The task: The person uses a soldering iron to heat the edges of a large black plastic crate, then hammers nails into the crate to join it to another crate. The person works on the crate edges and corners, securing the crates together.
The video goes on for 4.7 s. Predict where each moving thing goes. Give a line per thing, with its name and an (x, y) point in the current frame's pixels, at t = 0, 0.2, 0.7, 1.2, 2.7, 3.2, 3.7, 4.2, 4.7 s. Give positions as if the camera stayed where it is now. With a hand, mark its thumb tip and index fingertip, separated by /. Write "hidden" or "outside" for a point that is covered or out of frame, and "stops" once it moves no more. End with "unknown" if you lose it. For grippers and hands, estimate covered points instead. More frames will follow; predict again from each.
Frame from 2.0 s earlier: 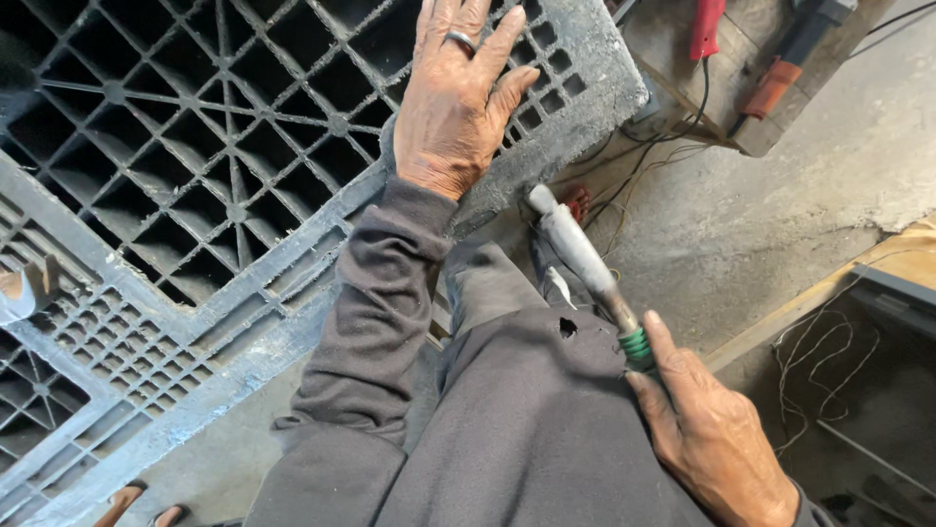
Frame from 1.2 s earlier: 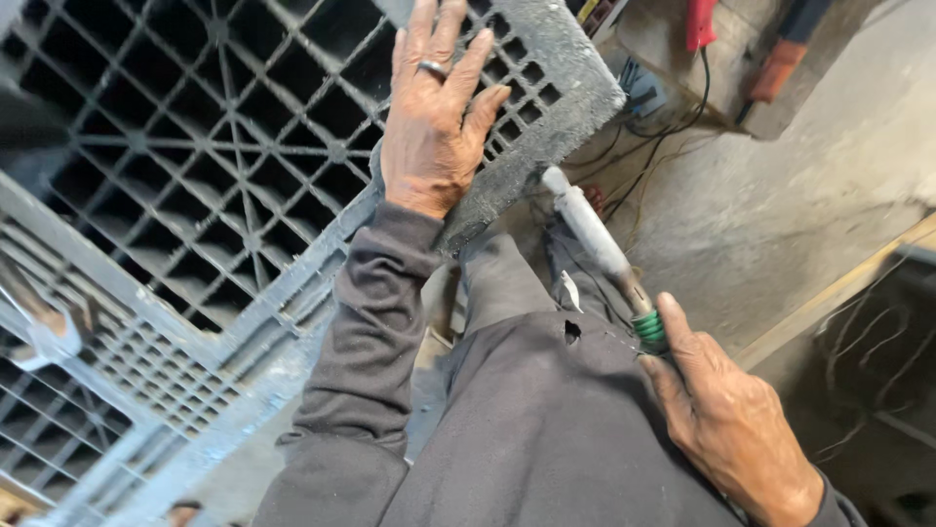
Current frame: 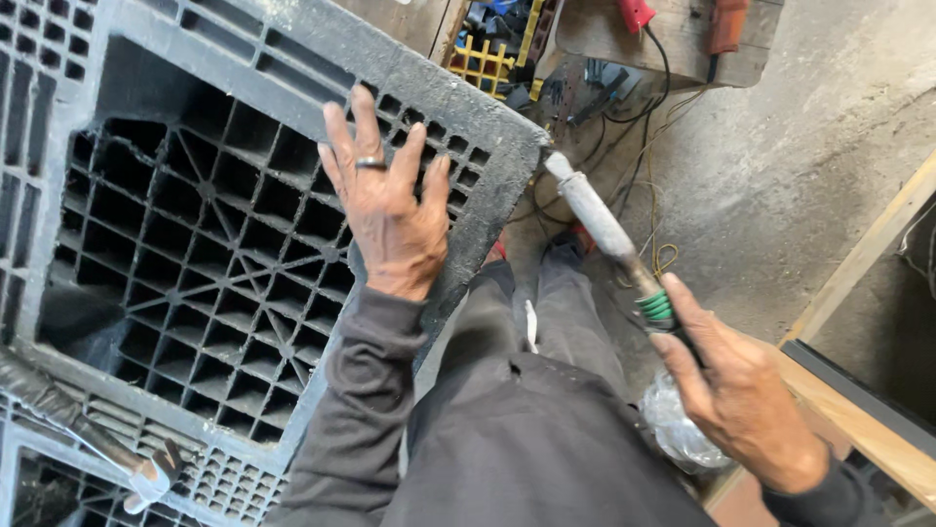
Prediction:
soldering iron with green handle: (629, 261) (644, 242) (675, 192) (678, 180) (698, 95) (698, 112) (701, 101) (709, 99) (719, 87)
left hand: (442, 162)/(422, 132) (450, 105)/(409, 59) (442, 73)/(395, 35) (436, 74)/(383, 31) (469, 8)/(440, 49) outside/(438, 4) outside outside (417, 89)/(379, 79)
right hand: (656, 344)/(668, 273) (683, 334)/(691, 250) (744, 272)/(728, 184) (752, 259)/(734, 171) (850, 106)/(755, 39) (838, 142)/(762, 67) (842, 129)/(767, 56) (837, 132)/(767, 53) (843, 106)/(779, 54)

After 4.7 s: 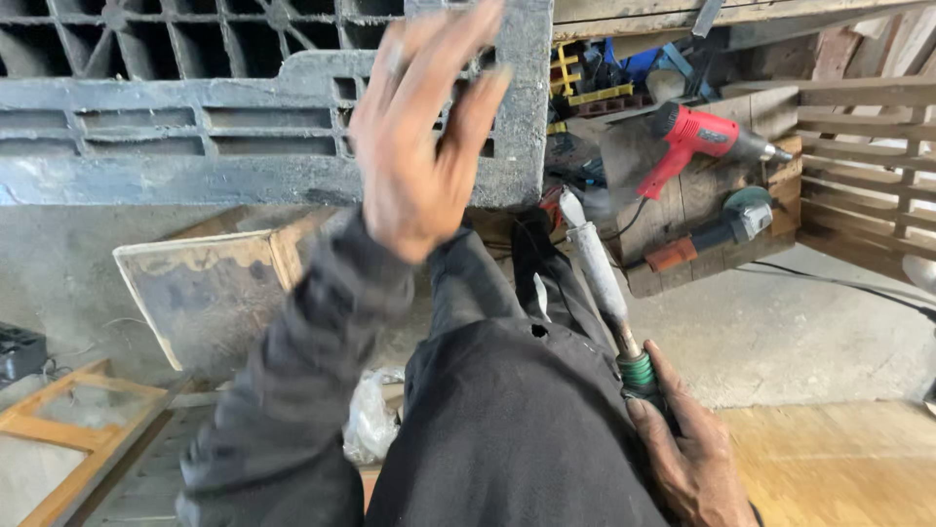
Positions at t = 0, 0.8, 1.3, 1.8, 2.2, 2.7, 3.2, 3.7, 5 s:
soldering iron with green handle: (614, 315) (608, 266) (647, 206) (659, 203) (676, 214) (683, 199) (681, 198) (678, 220) (704, 191)
left hand: (498, 85)/(488, 40) (442, 58)/(437, 31) outside outside outside outside outside outside outside
right hand: (635, 401)/(652, 340) (630, 359)/(650, 290) (682, 304)/(698, 214) (697, 305)/(714, 208) (716, 310)/(732, 220) (725, 307)/(742, 211) (728, 303)/(741, 205) (729, 307)/(738, 213) (742, 294)/(761, 193)

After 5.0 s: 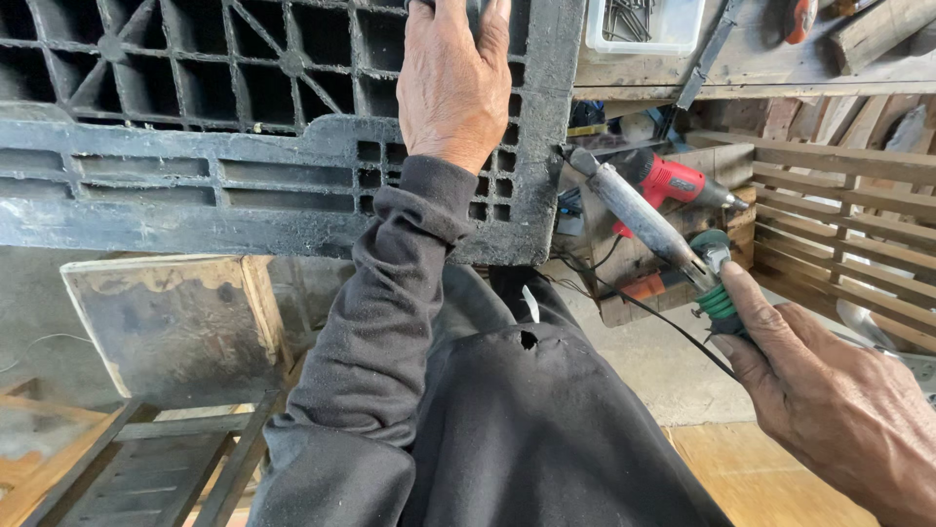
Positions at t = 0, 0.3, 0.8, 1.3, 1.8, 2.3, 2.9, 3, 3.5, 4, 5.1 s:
soldering iron with green handle: (684, 259) (683, 255) (686, 256) (684, 255) (683, 263) (663, 270) (721, 218) (798, 125) outside outside outside
left hand: (504, 1)/outside (506, 3)/outside (508, 3)/outside (511, 4)/outside (510, 1)/outside outside outside outside outside outside (512, 21)/outside
right hand: (717, 354)/(732, 266) (718, 352)/(732, 266) (725, 346)/(737, 272) (723, 352)/(736, 274) (722, 359)/(728, 269) (696, 363)/(708, 273) (714, 289)/(723, 240) (767, 214)/(790, 148) outside outside outside

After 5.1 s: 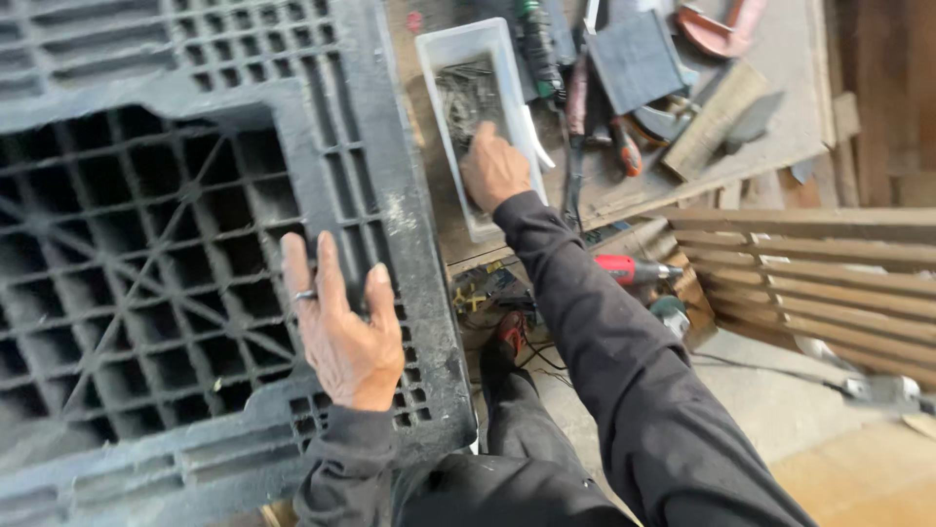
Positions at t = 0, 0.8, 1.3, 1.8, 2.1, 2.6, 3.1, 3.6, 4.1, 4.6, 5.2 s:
handful of nails: hidden hidden hidden (503, 241) (476, 413) (493, 491) (415, 511) outside outside outside outside
right hand: (460, 139)/(479, 123) (467, 156)/(473, 129) (509, 258)/(518, 227) (526, 333)/(521, 307) (510, 430)/(525, 396) (522, 514)/(529, 486) (453, 524)/(428, 506) outside (169, 436)/(148, 421) (179, 422)/(161, 407) (79, 368)/(85, 338)

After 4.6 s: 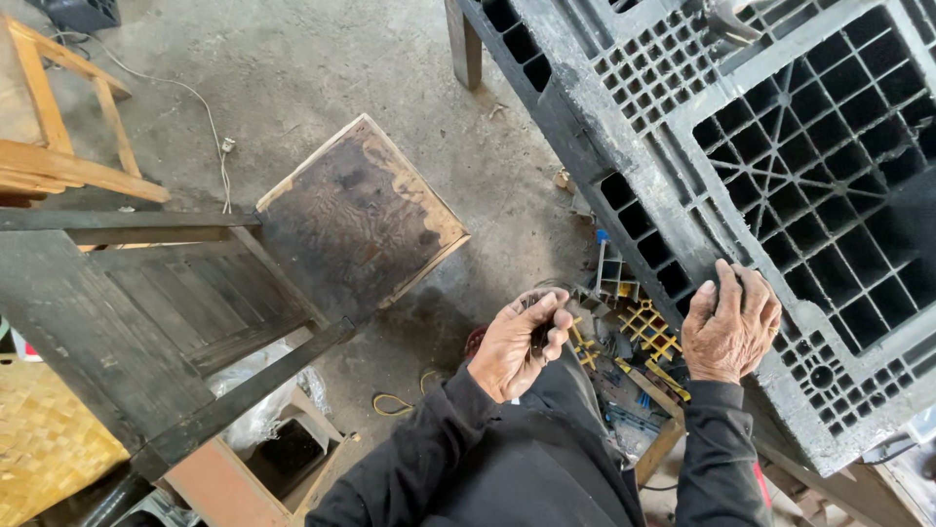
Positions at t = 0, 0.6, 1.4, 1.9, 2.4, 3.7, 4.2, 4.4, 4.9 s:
claw hammer with black grip: (727, 21) (727, 21) (777, 77) outside outside (521, 13) (394, 65) (388, 55) (372, 98)
handful of nails: (541, 331) (549, 211) outside (488, 31) hidden outside outside outside outside
left hand: (546, 295)/(561, 294) (559, 192)/(556, 201) outside outside/(503, 1) outside outside outside outside outside
right hand: (709, 286)/(719, 270) (768, 219)/(782, 213) (804, 83)/(808, 73) (593, 23)/(600, 32) outside (448, 28)/(461, 38) (325, 23)/(324, 41) (319, 9)/(316, 24) (314, 45)/(311, 64)

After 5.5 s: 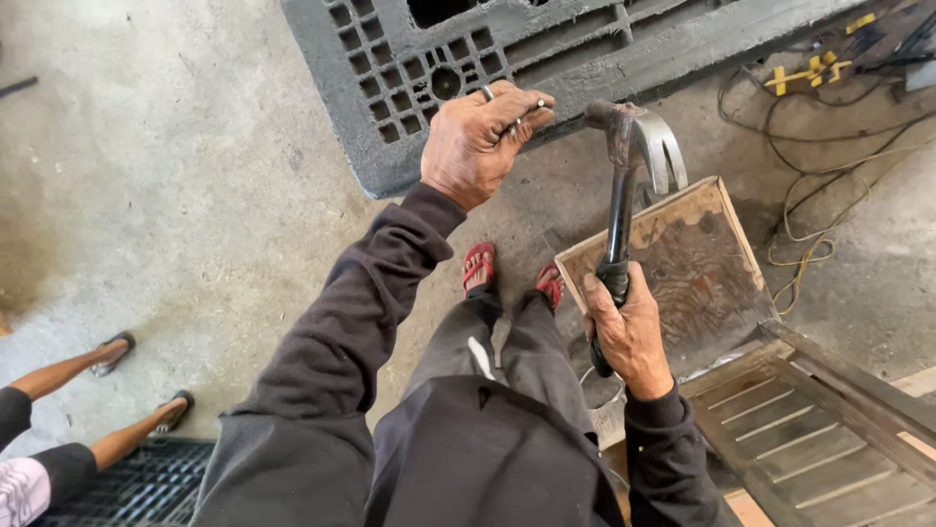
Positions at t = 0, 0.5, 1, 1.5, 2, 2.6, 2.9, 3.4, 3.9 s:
claw hammer with black grip: (620, 222) (631, 218) (630, 222) (656, 243) (653, 235) (694, 262) (652, 225) (644, 206) (674, 185)
handful of nails: (513, 126) (514, 120) (518, 124) (527, 134) (520, 123) (512, 109) (464, 58) (437, 56) hidden
single steel nail: (540, 105) (535, 104) (541, 106) (564, 117) (563, 113) (558, 109) (558, 109) hidden hidden
left hand: (547, 122)/(545, 104) (542, 123)/(540, 103) (544, 126)/(548, 105) (546, 131)/(562, 107) (557, 124)/(566, 110) (542, 96)/(552, 65) (485, 35)/(462, 21) (446, 31)/(443, 27) (442, 33)/(440, 23)
right hand: (588, 282)/(599, 288) (609, 281)/(623, 288) (605, 282)/(618, 290) (640, 318)/(648, 310) (642, 310)/(652, 305) (659, 326)/(662, 327) (642, 296)/(649, 304) (667, 282)/(674, 285) (753, 274)/(739, 271)

